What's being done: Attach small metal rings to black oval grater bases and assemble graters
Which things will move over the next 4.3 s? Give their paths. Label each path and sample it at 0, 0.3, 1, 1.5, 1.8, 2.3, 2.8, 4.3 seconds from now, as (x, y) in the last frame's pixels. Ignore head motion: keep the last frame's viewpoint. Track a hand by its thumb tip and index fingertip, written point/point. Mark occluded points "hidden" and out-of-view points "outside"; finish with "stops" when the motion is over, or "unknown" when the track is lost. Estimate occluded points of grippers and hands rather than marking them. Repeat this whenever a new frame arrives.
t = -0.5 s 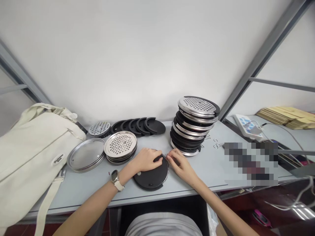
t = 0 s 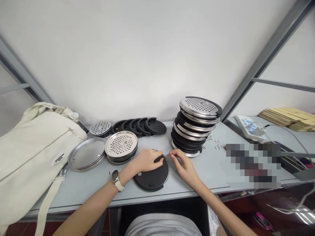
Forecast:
small metal ring: (170, 154) (164, 152) stops
right hand: (173, 155)/(170, 157) (166, 153)/(164, 152) (166, 156)/(165, 159) stops

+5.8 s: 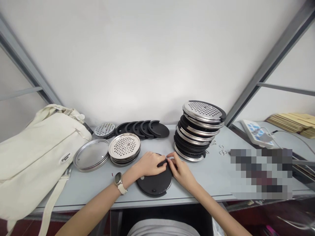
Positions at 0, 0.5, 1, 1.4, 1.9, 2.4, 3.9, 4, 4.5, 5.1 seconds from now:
left hand: (165, 164)/(162, 164) (165, 166)/(163, 166) (165, 166)/(162, 166) (165, 165)/(162, 166) (165, 166)/(161, 167) (166, 166)/(162, 167) (162, 157)/(159, 158) (162, 158)/(159, 159) (165, 167)/(162, 166) (165, 166)/(162, 166)
right hand: (169, 161)/(167, 158) (168, 160)/(169, 165) (167, 160)/(168, 165) (168, 159)/(168, 164) (168, 160)/(170, 165) (168, 161)/(169, 165) (169, 164)/(169, 165) (171, 161)/(171, 163) (169, 162)/(168, 164) (169, 163)/(168, 165)

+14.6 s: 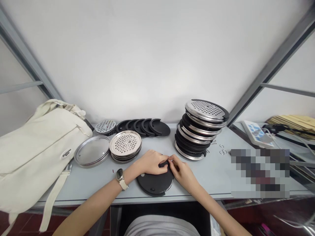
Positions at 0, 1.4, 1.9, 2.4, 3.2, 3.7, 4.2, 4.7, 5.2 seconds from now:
right hand: (170, 162)/(168, 164) (170, 161)/(169, 159) (170, 161)/(169, 163) (168, 161)/(168, 163) (169, 160)/(173, 168) (169, 162)/(173, 170) stops

